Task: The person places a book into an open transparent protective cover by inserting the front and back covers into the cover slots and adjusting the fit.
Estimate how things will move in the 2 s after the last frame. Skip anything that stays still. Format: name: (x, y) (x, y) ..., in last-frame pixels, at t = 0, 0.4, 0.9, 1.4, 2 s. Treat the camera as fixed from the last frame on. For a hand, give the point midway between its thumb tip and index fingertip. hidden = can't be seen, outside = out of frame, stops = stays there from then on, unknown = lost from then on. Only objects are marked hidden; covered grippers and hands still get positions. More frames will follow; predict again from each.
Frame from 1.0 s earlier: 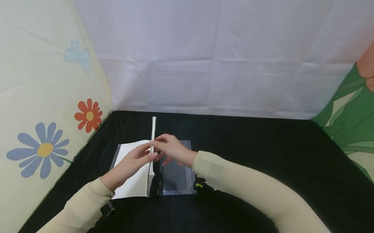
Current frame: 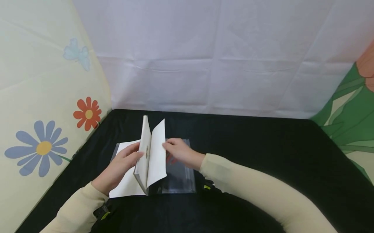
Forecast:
left hand: (152, 147) (146, 147) (139, 148) (133, 150) (120, 153)
right hand: (169, 148) (177, 152) (183, 157) (184, 160) (182, 163)

